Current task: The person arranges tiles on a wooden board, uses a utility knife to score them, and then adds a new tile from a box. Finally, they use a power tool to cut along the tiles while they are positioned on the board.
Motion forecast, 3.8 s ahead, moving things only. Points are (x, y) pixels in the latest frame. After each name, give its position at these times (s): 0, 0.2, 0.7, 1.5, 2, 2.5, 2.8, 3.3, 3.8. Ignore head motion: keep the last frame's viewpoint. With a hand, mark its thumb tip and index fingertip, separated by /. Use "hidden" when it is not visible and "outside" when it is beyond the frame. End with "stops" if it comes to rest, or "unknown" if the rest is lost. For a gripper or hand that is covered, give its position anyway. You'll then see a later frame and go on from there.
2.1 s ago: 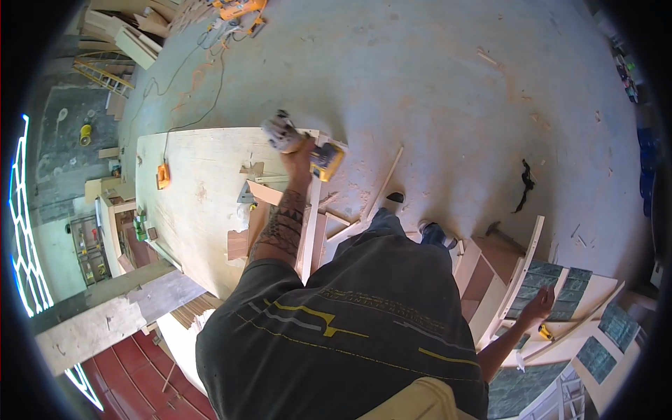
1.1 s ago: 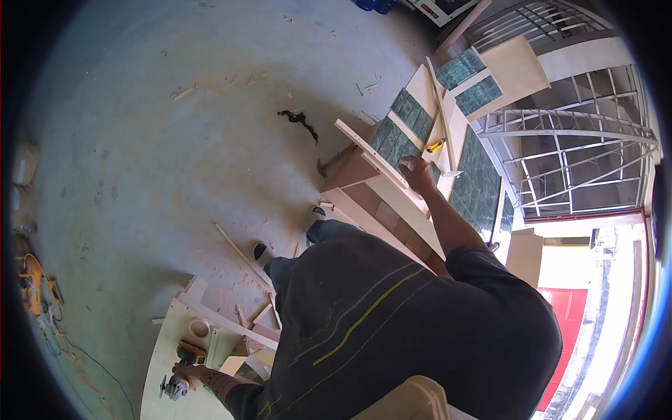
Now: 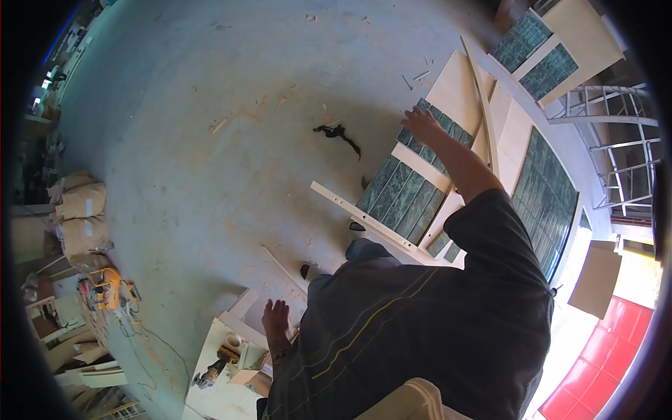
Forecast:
green tile sheet: (438, 138) (437, 143) (441, 121) (405, 197) (406, 199) (392, 206) (392, 206) (392, 206) hidden
left hand: (272, 312)/(270, 303) (272, 288)/(270, 286) (341, 201)/(333, 181) (374, 181)/(371, 176) (372, 189)/(370, 184) (370, 204)/(363, 195) (285, 294)/(285, 289) (263, 377)/(264, 377) (261, 358)/(258, 359)
right hand: (414, 129)/(402, 121) (418, 125)/(407, 121) (458, 121)/(457, 114) (434, 200)/(434, 204) (434, 206)/(439, 212) (419, 188)/(421, 191) (359, 193)/(365, 188) (288, 296)/(286, 287) (308, 293)/(313, 276)

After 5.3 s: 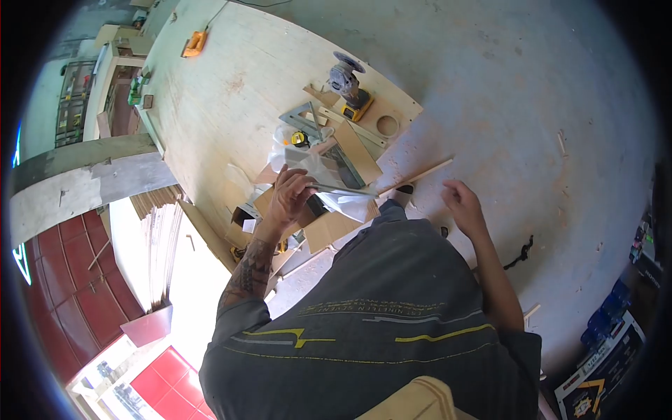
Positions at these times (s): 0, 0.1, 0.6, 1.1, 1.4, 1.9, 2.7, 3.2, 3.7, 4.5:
green tile sheet: (338, 190) (347, 194) (389, 186) (388, 197) (373, 194) (217, 180) (361, 140) (554, 259) (549, 365) (510, 362)
white translucent wrapping sheet: (328, 183) (337, 184) (377, 171) (368, 174) (359, 163) (357, 168) (341, 190) hidden hidden hidden
left hand: (316, 191)/(315, 182) (323, 192)/(324, 182) (361, 180)/(364, 167) (360, 186)/(361, 173) (337, 192)/(332, 182) (172, 206)/(177, 198) (295, 145)/(297, 136) (572, 266)/(571, 254) (568, 386)/(567, 382) (526, 354)/(527, 352)
right hand: (442, 195)/(444, 185) (406, 179)/(407, 160) (396, 165)/(388, 172) (378, 182)/(378, 182) (380, 152)/(382, 156) (397, 161)/(402, 161) (340, 212)/(340, 203) (523, 273)/(549, 262) (526, 354)/(532, 340) (494, 378)/(491, 375)

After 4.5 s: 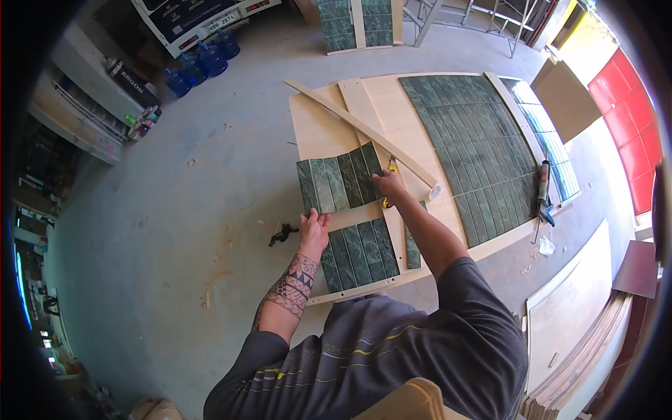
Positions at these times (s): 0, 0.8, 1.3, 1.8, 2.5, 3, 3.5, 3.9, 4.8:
yellow utility knife: (392, 171) (392, 171) (398, 170) (394, 178) (373, 165) (378, 162) (380, 176) (386, 197) (393, 240)
left hand: (313, 209)/(311, 208) (321, 209)/(319, 209) (335, 204)/(319, 200) (396, 191)/(393, 184) (376, 173)/(362, 161) (383, 173)/(369, 156) (386, 188)/(374, 172) (392, 210)/(380, 194) (399, 254)/(380, 238)
right hand: (371, 175)/(375, 175) (381, 173)/(386, 170) (400, 179)/(401, 174) (393, 186)/(397, 181) (380, 186)/(374, 170) (381, 177)/(371, 168) (383, 187)/(375, 169) (385, 191)/(375, 166) (378, 188)/(382, 172)

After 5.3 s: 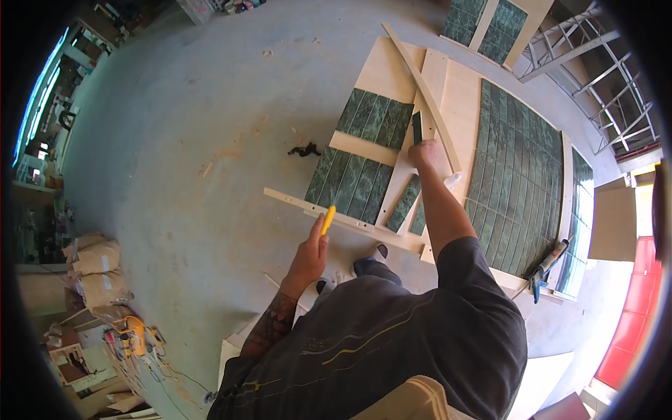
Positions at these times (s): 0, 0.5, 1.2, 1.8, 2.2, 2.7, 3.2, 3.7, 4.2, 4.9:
yellow utility knife: (328, 220) (269, 280) (269, 296) (232, 312) (235, 352) (225, 366) (230, 368) hidden hidden hidden
narrow green tile strip: (417, 128) (414, 198) (305, 269) (228, 313) (232, 345) (221, 361) (220, 360) hidden hidden hidden
narrow green tile strip: (403, 204) (403, 204) (308, 264) (240, 304) (232, 344) (222, 361) (216, 364) hidden hidden hidden
left hand: (325, 239)/(319, 216) (267, 294)/(265, 278) (276, 308)/(267, 299) (240, 305)/(242, 309) (239, 343)/(241, 344) (236, 358)/(241, 361) (236, 344)/(230, 344) (245, 283)/(237, 281) (260, 246)/(252, 242) (237, 219)/(236, 218)
right hand: (415, 149)/(426, 143) (404, 214)/(413, 210) (422, 202)/(421, 195) (260, 314)/(251, 301) (250, 340)/(244, 326) (293, 310)/(297, 296) (287, 295)/(292, 285) (391, 172)/(404, 170) (398, 143)/(408, 140) (398, 128)/(402, 128)

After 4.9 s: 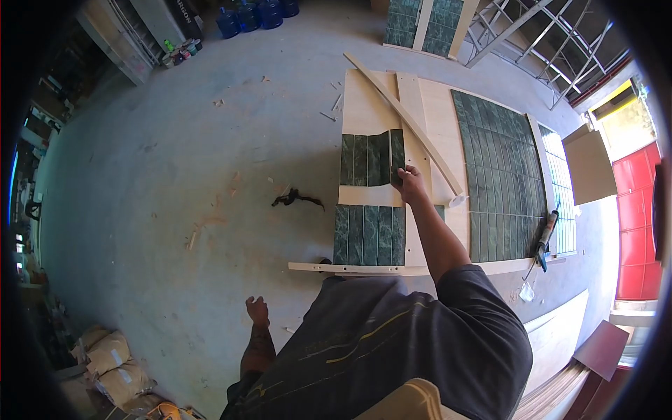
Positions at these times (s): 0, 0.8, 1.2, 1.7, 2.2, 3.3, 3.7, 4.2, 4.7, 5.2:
green tile sheet: (372, 159) (369, 160) (370, 160) (370, 157) (360, 172) (365, 168) stops
left hand: (258, 294)/(254, 292) (273, 298)/(267, 296) (270, 295)/(264, 291) (272, 288)/(267, 285) (328, 185)/(312, 152) (344, 164)/(337, 168) (340, 161)/(333, 156) (337, 160)/(332, 155) (251, 255)/(249, 249) (273, 393)/(270, 390)
right hand: (398, 167)/(400, 165) (395, 174)/(402, 171) (397, 178)/(404, 172) (396, 162)/(396, 159) (384, 152)/(379, 147) (393, 175)/(398, 173) (396, 181)/(404, 174) (395, 215)/(396, 208) (376, 231)/(374, 223) (297, 325)/(291, 317)

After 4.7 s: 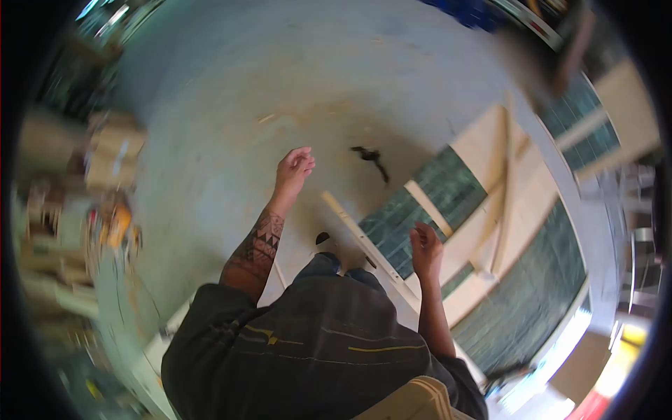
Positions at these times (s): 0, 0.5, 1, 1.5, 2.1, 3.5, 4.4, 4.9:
yellow cordless angle grinder: hidden (172, 333) (173, 333) (170, 331) (197, 270) (446, 131) (453, 134) (454, 135)
left hand: (307, 155)/(309, 151) (209, 274)/(210, 270) (184, 322)/(196, 336) (177, 323)/(174, 327) (196, 257)/(205, 260) (420, 157)/(420, 141) (425, 156)/(424, 140) (426, 155)/(424, 139)
right hand: (415, 232)/(419, 224) (285, 238)/(288, 229) (211, 287)/(213, 280) (247, 286)/(252, 278) (289, 257)/(291, 245) (427, 185)/(450, 161) unknown

